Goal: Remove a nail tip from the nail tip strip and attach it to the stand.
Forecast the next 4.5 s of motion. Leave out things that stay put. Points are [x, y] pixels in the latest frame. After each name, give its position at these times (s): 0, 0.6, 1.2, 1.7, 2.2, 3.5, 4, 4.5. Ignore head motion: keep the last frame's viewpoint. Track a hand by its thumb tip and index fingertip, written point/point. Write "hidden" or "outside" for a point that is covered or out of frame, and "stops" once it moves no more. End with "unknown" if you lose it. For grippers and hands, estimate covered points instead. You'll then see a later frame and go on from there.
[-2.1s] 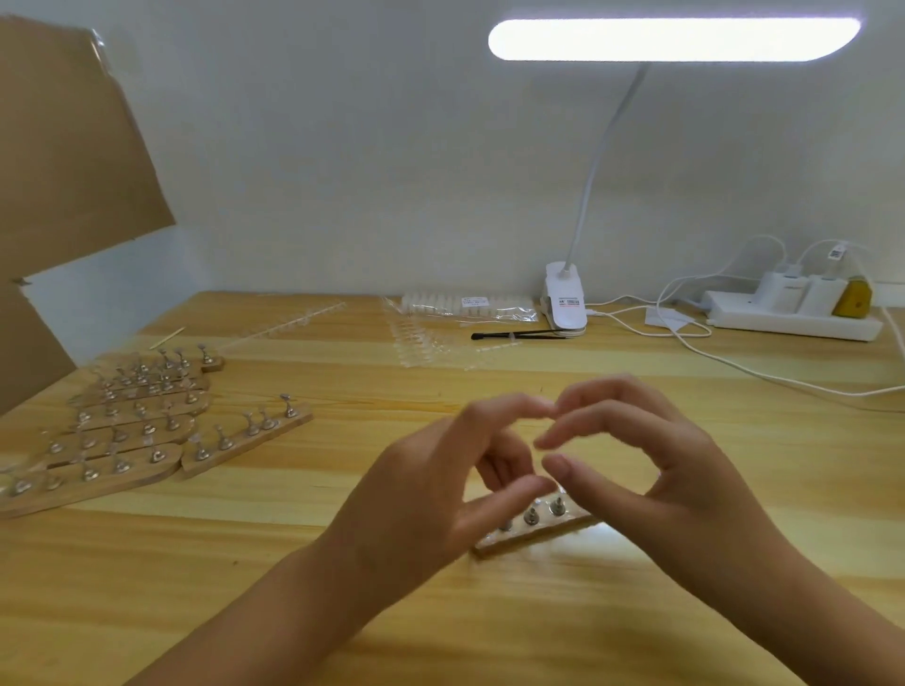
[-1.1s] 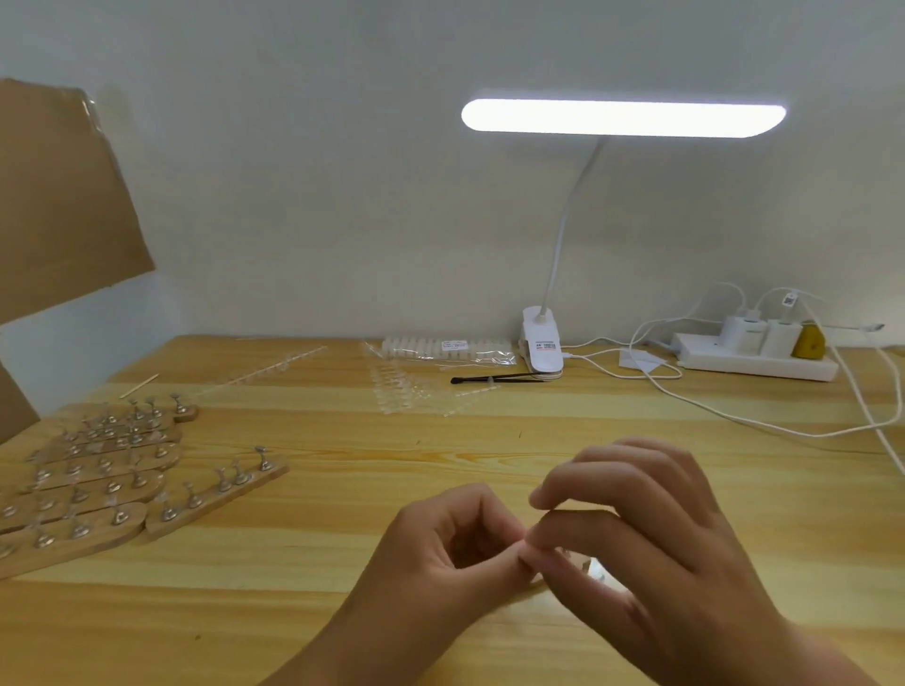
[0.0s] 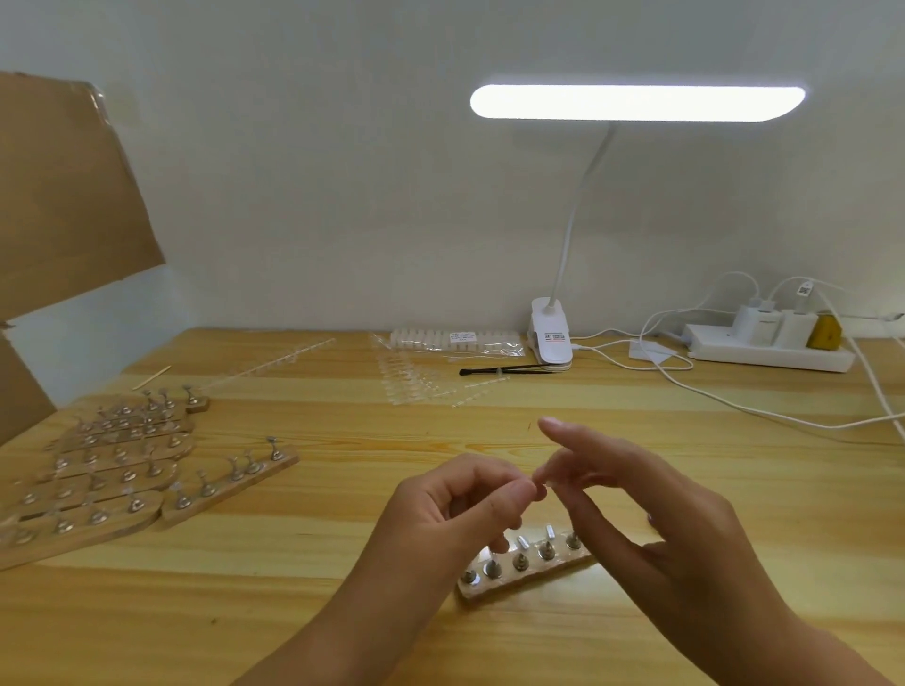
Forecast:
small clear nail tip: [543, 482] [544, 493] [532, 498] [527, 507] [573, 516] [565, 520] [565, 520] hidden
left hand: [536, 491]/[542, 494] [543, 507]/[550, 498] [542, 521]/[540, 527] [547, 526]/[543, 541] [463, 445]/[486, 449] unknown
right hand: [559, 493]/[541, 422] [559, 514]/[550, 456] [539, 523]/[526, 494] [540, 531]/[526, 503] [583, 529]/[569, 516] unknown

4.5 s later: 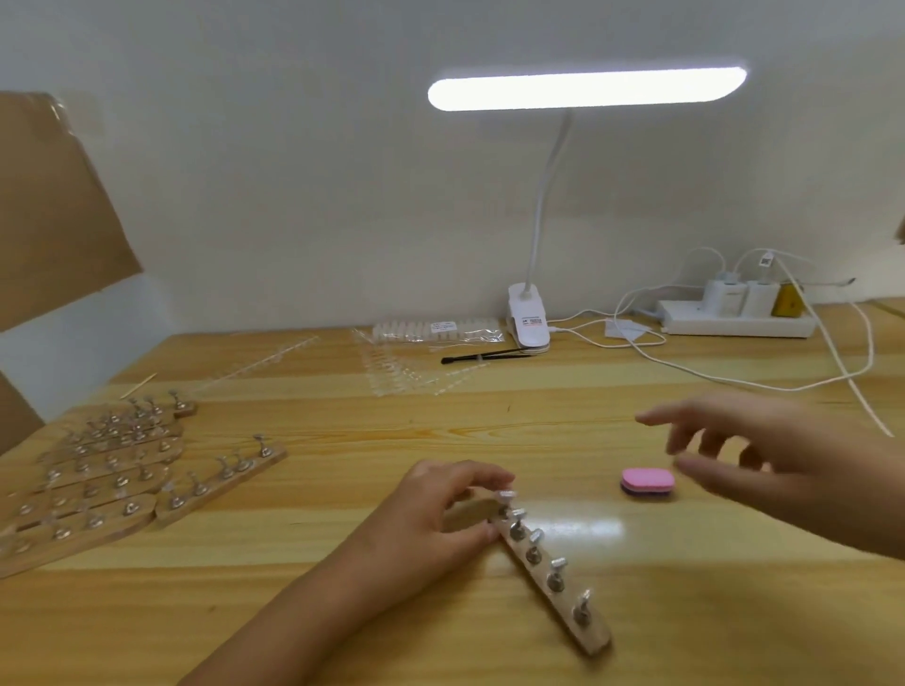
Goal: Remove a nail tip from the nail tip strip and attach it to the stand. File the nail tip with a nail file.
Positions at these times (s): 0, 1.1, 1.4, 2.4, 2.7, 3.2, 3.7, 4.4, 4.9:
pink and purple nail buffer: [648, 481] [588, 433] [590, 429] [562, 465] [558, 462] [548, 465] [549, 451] [549, 452] [555, 447]
metal holder with clear nail tip: hidden [531, 460] [538, 457] [546, 473] [548, 472] [545, 467] [542, 462] [541, 460] [548, 470]

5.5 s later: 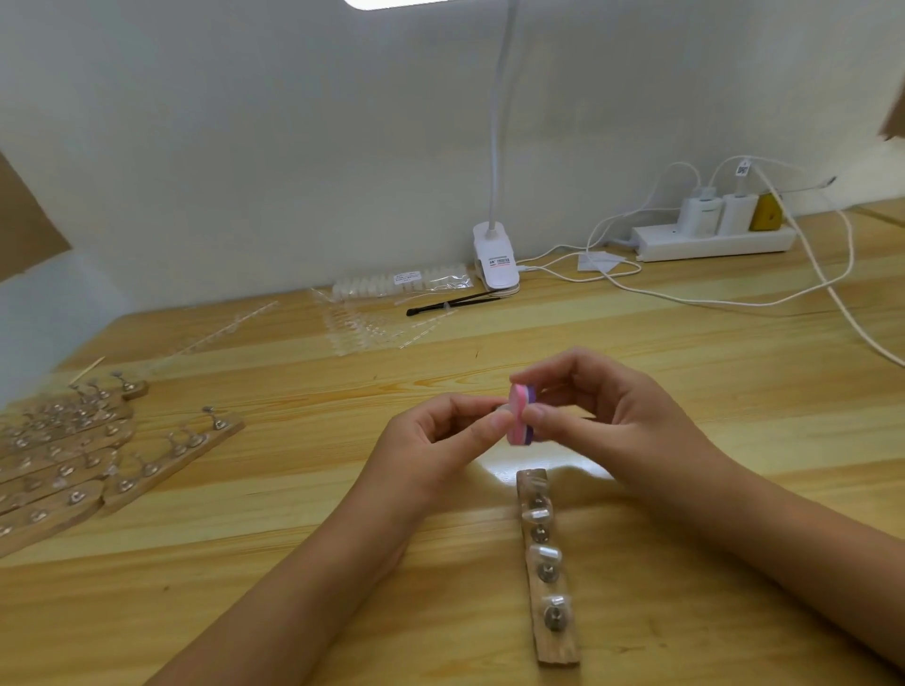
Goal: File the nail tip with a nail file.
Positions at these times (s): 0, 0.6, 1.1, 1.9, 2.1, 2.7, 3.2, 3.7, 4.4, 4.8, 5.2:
pink and purple nail buffer: [520, 414] [522, 433] [543, 389] [532, 430] [532, 434] [529, 418] [525, 416] [530, 430] [523, 435] [515, 439] [522, 410]
left hand: [507, 421]/[514, 408] [513, 418]/[513, 407] [505, 420]/[516, 387] [512, 421]/[517, 403] [513, 419]/[517, 401] [510, 426]/[518, 405] [510, 425]/[515, 403] stops
right hand: [528, 415]/[513, 383] [521, 435]/[509, 406] [556, 387]/[532, 356] [525, 427]/[498, 399] [528, 432]/[498, 410] [540, 412]/[517, 386] [541, 411]/[512, 384] [542, 423]/[513, 400] [534, 427]/[515, 403] [528, 431]/[513, 406] [540, 408]/[522, 378]

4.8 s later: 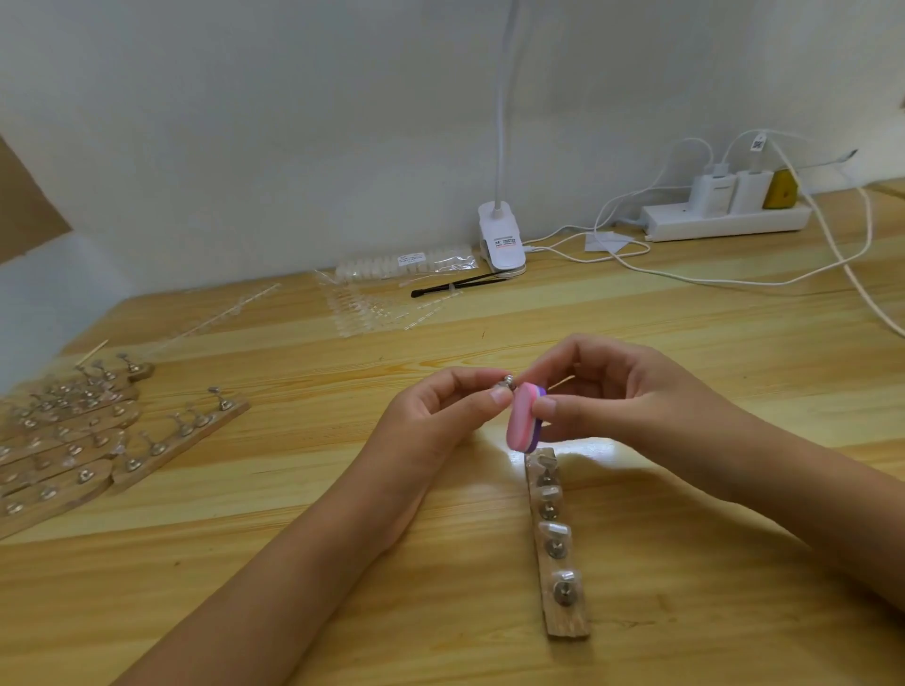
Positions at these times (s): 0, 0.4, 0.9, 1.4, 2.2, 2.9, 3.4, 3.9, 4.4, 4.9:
pink and purple nail buffer: [525, 417] [532, 388] [527, 389] [525, 401] [534, 388] [533, 399] [532, 400] [533, 397] [534, 397] [539, 382]
right hand: [538, 408]/[522, 384] [550, 385]/[532, 356] [543, 388]/[529, 363] [538, 402]/[526, 376] [545, 396]/[523, 381] [537, 398]/[521, 389] [538, 394]/[529, 368] [540, 394]/[531, 368] [539, 395]/[529, 369] [544, 388]/[537, 362]

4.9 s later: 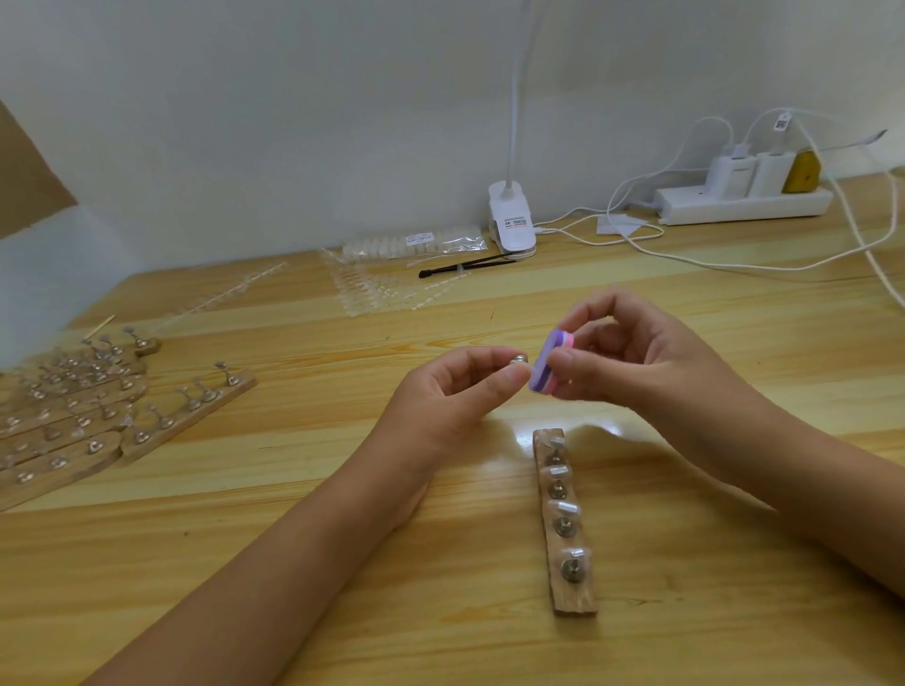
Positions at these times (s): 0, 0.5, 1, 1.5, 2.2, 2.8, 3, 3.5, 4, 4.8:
pink and purple nail buffer: [552, 361] [554, 357] [537, 388] [535, 404] [547, 362] [546, 363] [548, 344] [575, 327] [581, 323] [570, 343]
metal holder with clear nail tip: [519, 361] [520, 362] [516, 361] [517, 359] [519, 359] [517, 359] [514, 357] [545, 420] [552, 434] [552, 434]
metal holder with clear nail tip: [556, 451] [556, 451] [556, 451] [556, 451] [556, 451] [556, 451] [556, 451] [556, 451] [556, 451] [518, 395]
left hand: [522, 371]/[527, 358] [521, 375]/[526, 360] [525, 372]/[526, 360] [519, 373]/[525, 359] [519, 371]/[526, 357] [521, 370]/[526, 358] [524, 368]/[525, 356] [556, 390]/[554, 418] [513, 404]/[527, 407] [531, 398]/[531, 409]
right hand: [557, 366]/[549, 341] [559, 360]/[552, 336] [541, 384]/[536, 362] [535, 398]/[535, 371] [553, 367]/[549, 341] [554, 363]/[547, 344] [564, 348]/[557, 323] [592, 317]/[582, 301] [602, 314]/[588, 297] [586, 334]/[556, 310]

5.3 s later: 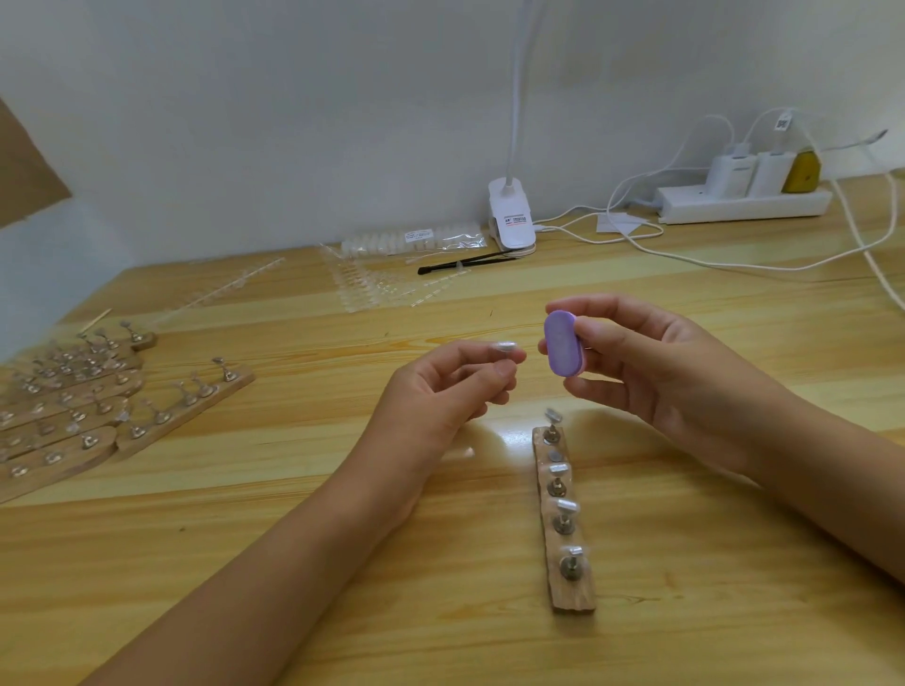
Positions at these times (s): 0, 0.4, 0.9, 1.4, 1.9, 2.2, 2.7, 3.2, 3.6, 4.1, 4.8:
pink and purple nail buffer: [563, 344] [553, 349] [538, 354] [533, 404] [544, 379] [547, 378] [555, 383] [565, 380] [564, 347] [558, 354] [575, 387]
metal holder with clear nail tip: [503, 355] [505, 368] [505, 370] [515, 377] [530, 363] [527, 366] [536, 377] [543, 381] [552, 385] [540, 377] [552, 388]
left hand: [518, 365]/[531, 351] [508, 341]/[528, 345] [510, 351]/[524, 362] [526, 355]/[521, 365] [530, 365]/[531, 356] [530, 374]/[544, 350] [536, 385]/[537, 377] [541, 396]/[521, 369] [546, 401]/[514, 376] [541, 379]/[534, 366] [561, 404]/[514, 362]
right hand: [584, 327]/[546, 307] [578, 337]/[540, 318] [576, 359]/[558, 335] [548, 383]/[507, 354] [563, 358]/[518, 349] [565, 361]/[536, 340] [564, 360]/[531, 351] [562, 354]/[532, 344] [589, 332]/[555, 319] [580, 337]/[547, 320] [580, 360]/[543, 350]

